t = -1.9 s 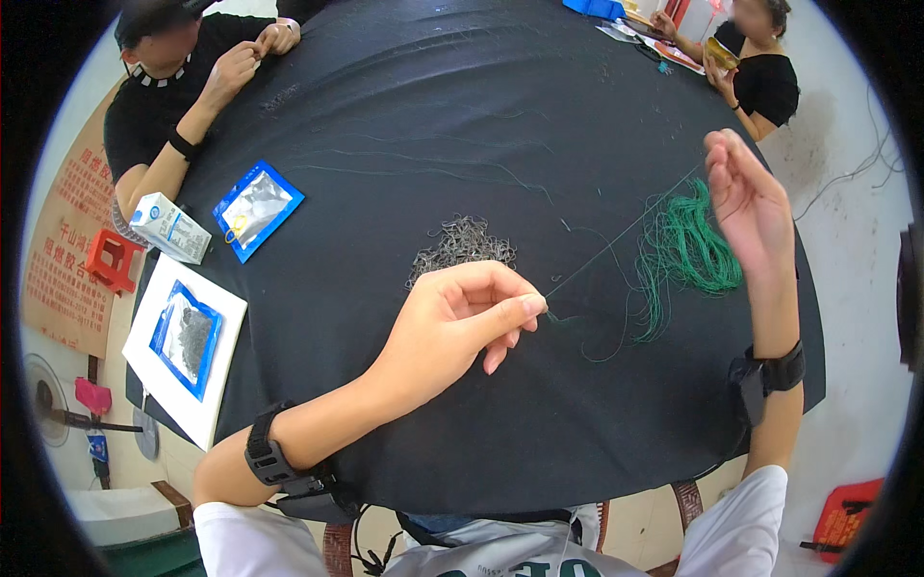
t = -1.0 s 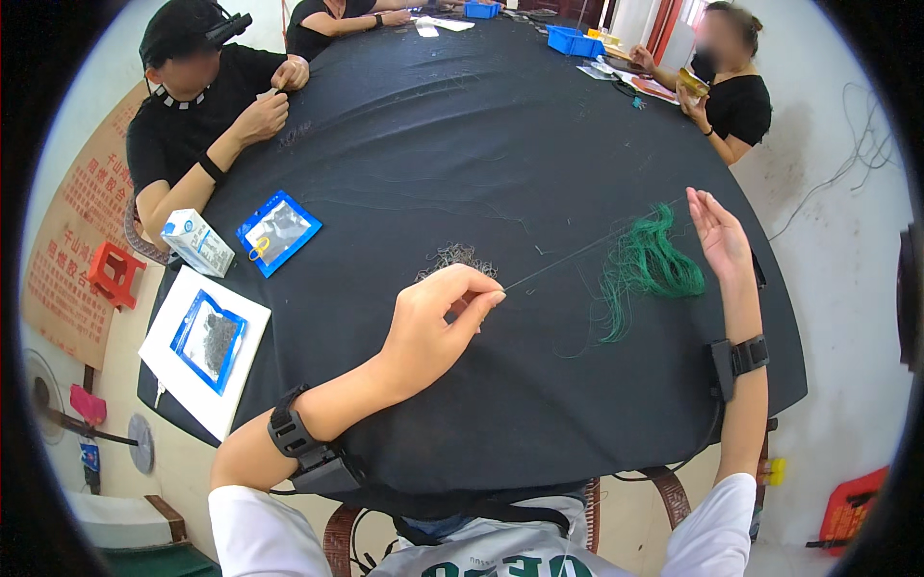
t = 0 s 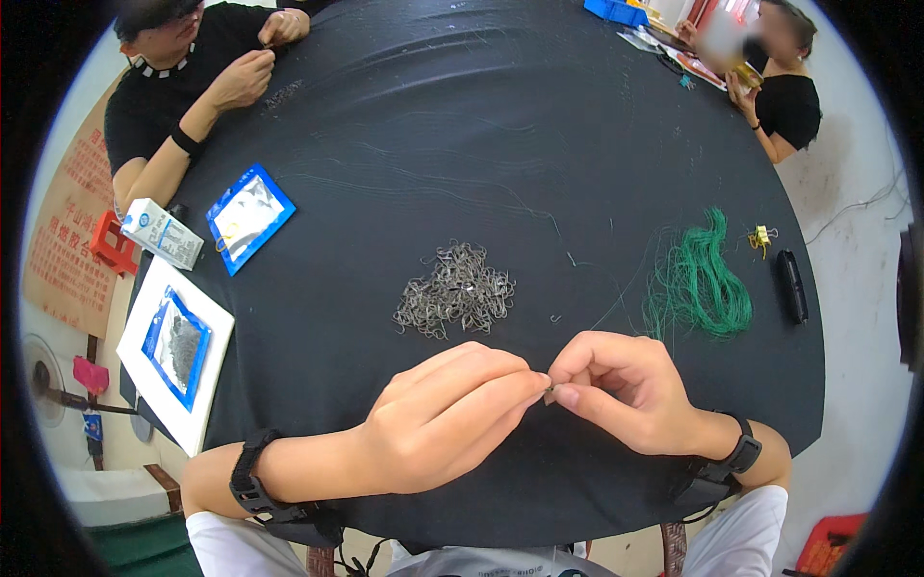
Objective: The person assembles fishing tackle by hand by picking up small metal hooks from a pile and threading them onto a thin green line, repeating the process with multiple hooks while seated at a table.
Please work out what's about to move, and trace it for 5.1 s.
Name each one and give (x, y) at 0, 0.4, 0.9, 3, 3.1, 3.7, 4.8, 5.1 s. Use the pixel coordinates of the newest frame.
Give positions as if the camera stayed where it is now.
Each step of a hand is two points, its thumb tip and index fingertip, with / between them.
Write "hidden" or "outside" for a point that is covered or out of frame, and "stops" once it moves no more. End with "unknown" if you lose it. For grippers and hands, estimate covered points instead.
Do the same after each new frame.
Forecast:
thin green fishing line: (603, 314) (602, 317) (600, 325) (593, 335) (589, 331) (587, 333) (540, 218) (456, 88)
small metal fishing hook: (550, 388) (547, 390) (545, 392) (548, 395) (546, 391) (547, 397) (412, 180) (338, 102)
left hand: (522, 389)/(541, 377) (518, 391)/(531, 377) (511, 391)/(526, 383) (515, 390)/(521, 382) (513, 385)/(521, 379) (513, 386)/(528, 384) (393, 176)/(396, 176) (329, 103)/(333, 103)
right hand: (562, 393)/(555, 395) (562, 391)/(560, 394) (563, 391)/(559, 396) (563, 399)/(544, 401) (562, 397)/(540, 399) (562, 398)/(537, 396) (628, 266)/(627, 271) (596, 142)/(596, 150)

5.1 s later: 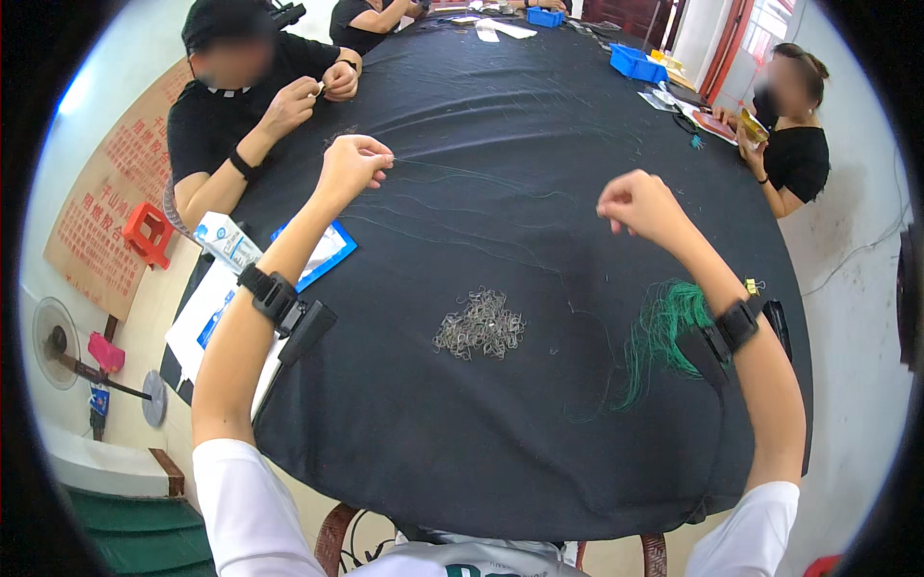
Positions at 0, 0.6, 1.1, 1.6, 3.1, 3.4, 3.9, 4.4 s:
small metal fishing hook: (394, 157) (377, 168) hidden hidden hidden hidden hidden hidden
thin green fishing line: (606, 335) (606, 335) (606, 335) (604, 388) stops
left hand: (387, 157)/(390, 156) (372, 167)/(369, 167) (386, 179)/(375, 175) (487, 309)/(491, 294) (500, 350)/(496, 340) (500, 373)/(495, 361) (497, 370)/(496, 361) (506, 382)/(505, 373)
right hand: (604, 210)/(605, 216) (597, 173)/(595, 168) (603, 288)/(607, 280) (587, 328)/(593, 321) (604, 332)/(603, 329) (604, 331)/(605, 329) (603, 331)/(604, 328) (610, 328)/(611, 325)

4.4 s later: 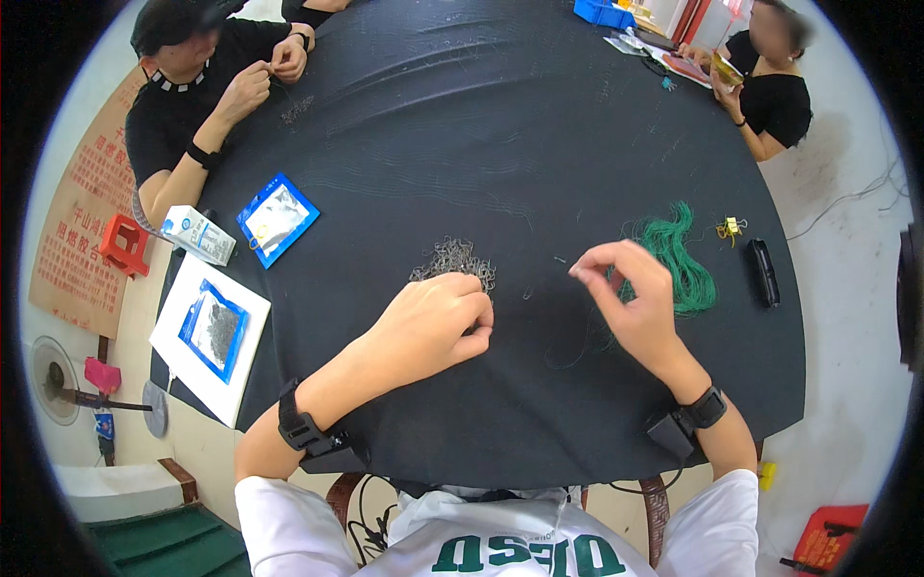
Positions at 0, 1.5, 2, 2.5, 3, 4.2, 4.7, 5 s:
thin green fishing line: (588, 325) (600, 322) (598, 336) (604, 349) (602, 348) (600, 346) stops
small metal fishing hook: (491, 329) (606, 331) (603, 334) (619, 349) (615, 345) (614, 345) (607, 346) (606, 343)
left hand: (484, 333)/(481, 324) (588, 353)/(597, 315) (564, 344)/(587, 314) (591, 353)/(606, 325) (587, 352)/(614, 318) (578, 343)/(605, 316) (572, 349)/(602, 327) (569, 346)/(597, 324)
right hand: (586, 269)/(587, 266) (623, 317)/(621, 303) (623, 333)/(638, 322) (617, 346)/(629, 324) (632, 353)/(630, 337) (621, 343)/(635, 332) (623, 346)/(630, 334) (625, 347)/(624, 332)

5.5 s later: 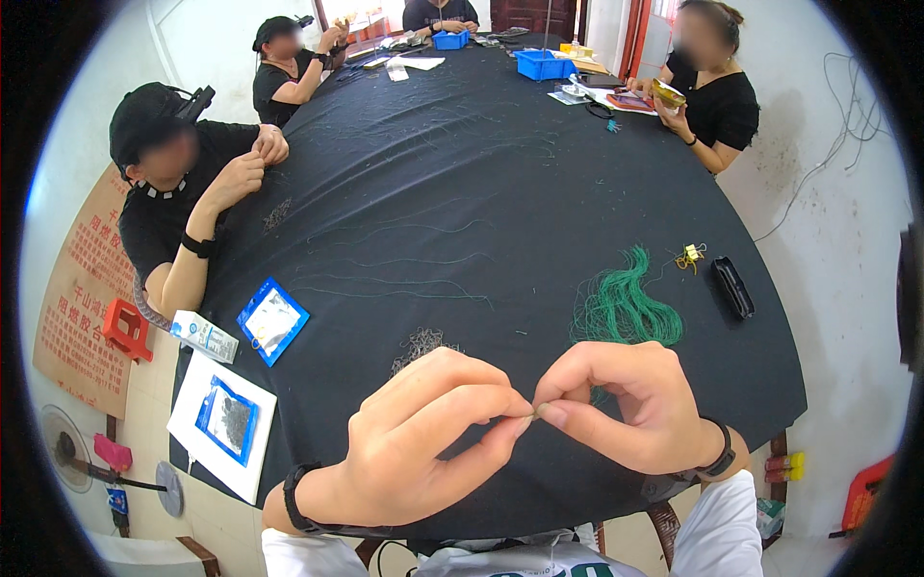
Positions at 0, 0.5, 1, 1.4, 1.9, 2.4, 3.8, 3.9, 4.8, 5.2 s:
thin green fishing line: (537, 414) (538, 416) (521, 387) (415, 232) (401, 229) (526, 402) (535, 387) (536, 388) (538, 380) (544, 385)
small metal fishing hook: (536, 415) (536, 418) (535, 389) (584, 273) (592, 269) (542, 405) (537, 387) (538, 388) (548, 379) (550, 383)
left hand: (508, 418)/(517, 402) (515, 424)/(520, 407) (482, 384)/(489, 374) (210, 219)/(225, 205) (164, 233)/(181, 211) (476, 354)/(484, 365) (514, 385)/(521, 377) stops
right hand: (550, 410)/(547, 406) (551, 412)/(550, 409) (553, 383)/(557, 379) (594, 274)/(589, 280) (599, 269)/(599, 274) (568, 410)/(562, 386) (565, 389)/(558, 367) (564, 390)/(557, 368) (568, 388)/(561, 364) (571, 392)/(565, 369)

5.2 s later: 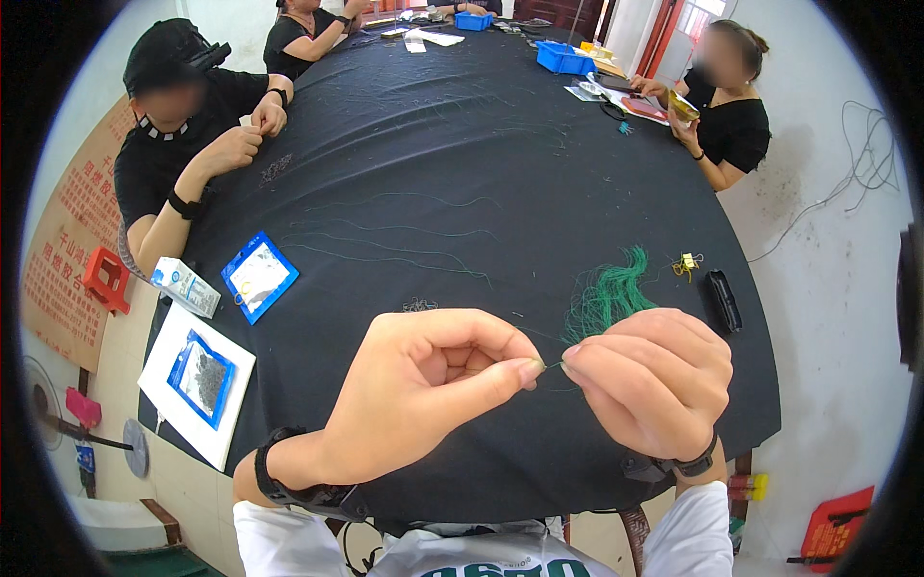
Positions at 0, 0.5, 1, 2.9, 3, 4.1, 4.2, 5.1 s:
thin green fishing line: (554, 365) (553, 366) (554, 364) (484, 322) (484, 323) (494, 314) (494, 312) (539, 333)
small metal fishing hook: (562, 364) (559, 364) (561, 363) (546, 388) (546, 389) (545, 388) (544, 386) (522, 330)
right hand: (580, 375)/(580, 350) (576, 378)/(580, 349) (576, 369)/(577, 345) (546, 378)/(535, 380) (546, 378)/(535, 378) (550, 366)/(538, 359) (550, 366)/(537, 359) (536, 373)/(535, 359)

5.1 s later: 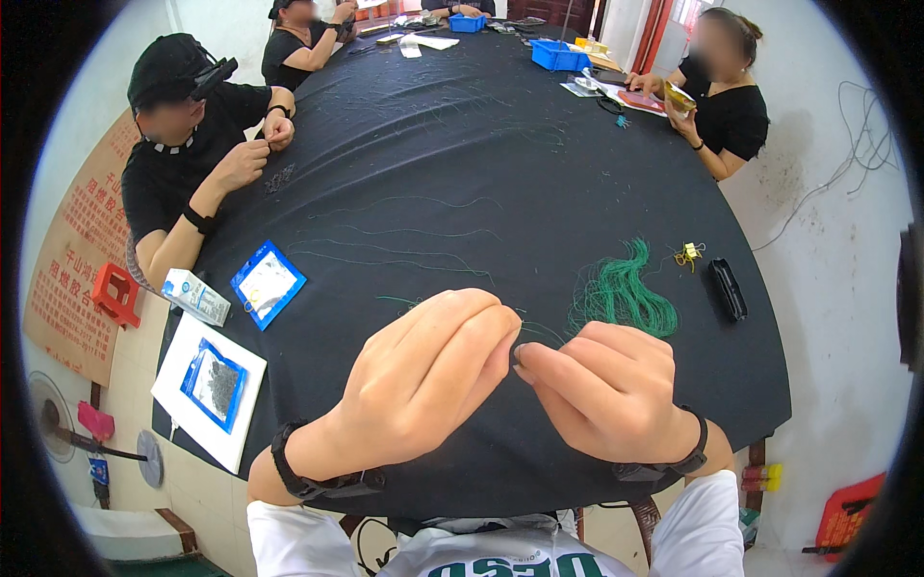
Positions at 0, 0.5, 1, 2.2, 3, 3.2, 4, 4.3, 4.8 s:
thin green fishing line: (537, 326) (547, 334) (538, 342) (524, 319) (528, 326) (514, 310) (519, 359) (517, 358) (529, 361)
small metal fishing hook: (520, 323) (526, 332) (533, 343) (527, 344) (508, 321) (501, 314) (517, 324) (516, 325) (522, 338)
left hand: (490, 329)/(506, 317) (495, 345)/(505, 326) (503, 354)/(510, 336) (495, 351)/(505, 335) (480, 333)/(482, 317) (473, 328)/(479, 311) (489, 340)/(493, 319) (486, 341)/(491, 319) (493, 349)/(502, 331)
right hand: (537, 366)/(534, 351) (558, 368)/(557, 352) (556, 351)/(560, 324) (554, 327)/(557, 299) (520, 368)/(527, 351) (514, 375)/(510, 365) (540, 366)/(544, 336) (538, 360)/(543, 335) (561, 369)/(559, 342)

